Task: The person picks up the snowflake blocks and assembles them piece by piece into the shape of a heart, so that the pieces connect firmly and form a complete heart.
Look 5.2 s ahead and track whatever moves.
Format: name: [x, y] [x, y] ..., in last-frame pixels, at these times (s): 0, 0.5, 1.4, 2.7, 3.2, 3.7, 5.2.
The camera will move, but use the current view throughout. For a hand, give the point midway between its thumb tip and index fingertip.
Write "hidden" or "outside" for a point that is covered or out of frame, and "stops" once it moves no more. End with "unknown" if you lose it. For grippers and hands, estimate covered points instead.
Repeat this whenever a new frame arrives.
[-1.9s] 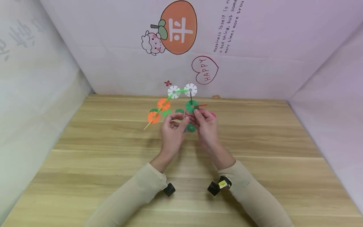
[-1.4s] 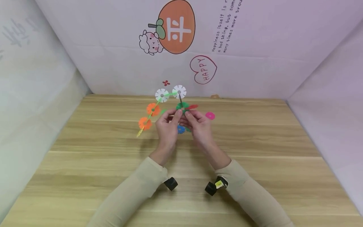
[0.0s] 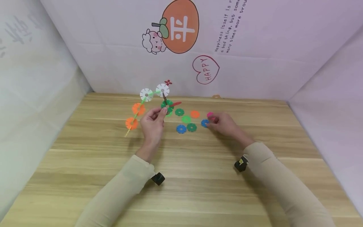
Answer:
multicolored snowflake block chain: [163, 90] [167, 92] [175, 95] [181, 97] [179, 97] [178, 98] [168, 94]
blue snowflake block: [205, 124] [206, 126] [203, 129] [204, 109] [201, 110] [199, 111] [189, 105]
left hand: [169, 108] [173, 109] [180, 113] [186, 114] [185, 116] [183, 116] [175, 111]
right hand: [211, 121] [209, 124] [207, 126] [212, 107] [209, 107] [206, 108] [196, 122]

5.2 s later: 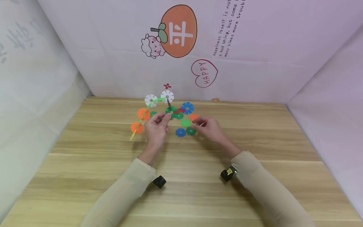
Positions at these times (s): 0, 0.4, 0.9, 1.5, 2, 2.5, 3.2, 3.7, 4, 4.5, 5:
multicolored snowflake block chain: [167, 97] [166, 97] [168, 98] [169, 99] [170, 99] [171, 100] [171, 100] [170, 99] [170, 99] [171, 100] [175, 102]
blue snowflake block: [187, 108] [187, 108] [188, 109] [189, 111] [190, 111] [191, 113] [192, 111] [192, 109] [192, 108] [192, 109] [195, 113]
dark green snowflake block: [191, 131] [191, 130] [192, 133] [198, 123] [202, 114] [203, 112] [202, 116] [199, 118] [196, 118] [195, 120] [197, 123]
left hand: [173, 114] [173, 113] [174, 115] [175, 116] [175, 117] [176, 118] [178, 117] [178, 116] [179, 116] [179, 117] [181, 119]
right hand: [195, 125] [194, 129] [196, 132] [204, 124] [209, 116] [210, 113] [207, 118] [205, 122] [201, 122] [199, 117] [197, 119]

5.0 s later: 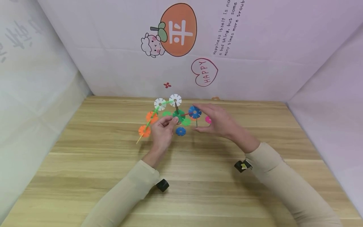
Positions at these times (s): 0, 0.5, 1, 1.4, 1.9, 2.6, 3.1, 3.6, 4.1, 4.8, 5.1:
multicolored snowflake block chain: [175, 101] [176, 101] [171, 99] [165, 99] stops
blue snowflake block: [195, 112] [195, 114] [191, 111] [187, 108] stops
dark green snowflake block: [196, 122] [196, 124] [193, 120] [191, 117] [191, 117] [191, 115] stops
pink snowflake block: [208, 120] [208, 120] [208, 120] [208, 120] [210, 119] [209, 121] [200, 122] [197, 121] stops
left hand: [181, 118] [180, 118] [177, 116] stops
right hand: [197, 118] [198, 119] [202, 118] [214, 119] [215, 118] [215, 124] [204, 124] [202, 124] stops

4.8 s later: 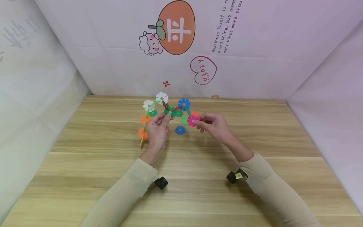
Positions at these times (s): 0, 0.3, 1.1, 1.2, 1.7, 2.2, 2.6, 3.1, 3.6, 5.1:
multicolored snowflake block chain: [162, 98] [163, 100] [165, 99] [165, 99] [163, 99] [165, 100] [170, 100] [154, 134] [162, 145] [166, 153]
blue snowflake block: [184, 104] [185, 105] [186, 105] [186, 104] [185, 103] [185, 102] [188, 102] hidden hidden [174, 130]
dark green snowflake block: [189, 112] [190, 112] [191, 112] [191, 111] [190, 110] [190, 108] [191, 107] [193, 112] hidden [182, 126]
left hand: [173, 114] [175, 115] [176, 115] [177, 115] [176, 115] [177, 116] [187, 118] [194, 110] [191, 115] [185, 119]
right hand: [199, 123] [199, 121] [200, 121] [200, 120] [199, 118] [200, 116] [201, 115] [201, 115] [203, 116] [195, 124]

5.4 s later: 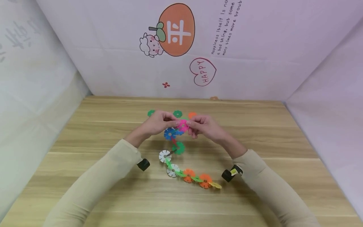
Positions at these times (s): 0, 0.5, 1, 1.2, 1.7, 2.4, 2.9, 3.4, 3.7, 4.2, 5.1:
multicolored snowflake block chain: [165, 156] [161, 158] [161, 158] [161, 158] [161, 159] [162, 157] [161, 157] [157, 155] [155, 155] [154, 157] [154, 158]
blue snowflake block: [170, 134] [164, 135] [163, 135] [163, 136] [163, 136] [165, 134] [165, 134] [165, 134] [161, 134] [156, 134] [157, 135]
pink snowflake block: [183, 125] [176, 125] [175, 125] [175, 125] [175, 126] [177, 125] [179, 125] [180, 127] [175, 125] [168, 124] [169, 125]
orange snowflake block: [192, 115] [192, 115] [194, 119] [191, 124] [186, 126] [187, 127] [188, 128] [186, 129] [181, 127] [175, 125] [177, 126]
light green snowflake block: [184, 121] [184, 121] [184, 121] [184, 121] [184, 121] [184, 121] [184, 121] [184, 121] [184, 121] [184, 121] [188, 128]
left hand: [183, 123] [176, 124] [173, 122] [174, 123] [175, 125] [177, 123] [178, 123] [180, 124] [177, 123] [171, 122] [172, 124]
right hand: [191, 125] [199, 116] [200, 121] [196, 126] [191, 130] [193, 132] [192, 132] [192, 134] [187, 132] [192, 121] [194, 130]

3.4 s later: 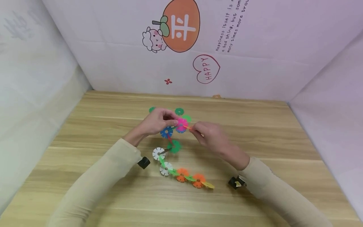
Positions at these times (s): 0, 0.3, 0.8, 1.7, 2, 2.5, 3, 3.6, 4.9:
multicolored snowflake block chain: [159, 154] [157, 153] [156, 156] [156, 157] [156, 156] [156, 156] [157, 157] [152, 156] [145, 162]
blue snowflake block: [167, 132] [163, 132] [158, 132] [159, 133] [160, 132] [161, 133] [161, 133] [159, 134] [146, 139]
pink snowflake block: [182, 125] [177, 124] [170, 122] [171, 123] [173, 123] [175, 124] [176, 125] [174, 127] hidden
orange snowflake block: [189, 128] [184, 126] [178, 123] [179, 124] [182, 124] [182, 126] [184, 127] [182, 130] [167, 127]
light green snowflake block: [188, 118] [188, 118] [188, 118] [190, 126] [192, 128] [191, 130] [192, 130] [189, 132] [175, 128]
left hand: [183, 122] [180, 121] [173, 120] [174, 122] [176, 122] [177, 123] [178, 124] [177, 125] [161, 126]
right hand: [194, 133] [190, 131] [195, 119] [196, 128] [198, 130] [197, 131] [198, 131] [194, 132] [187, 130]

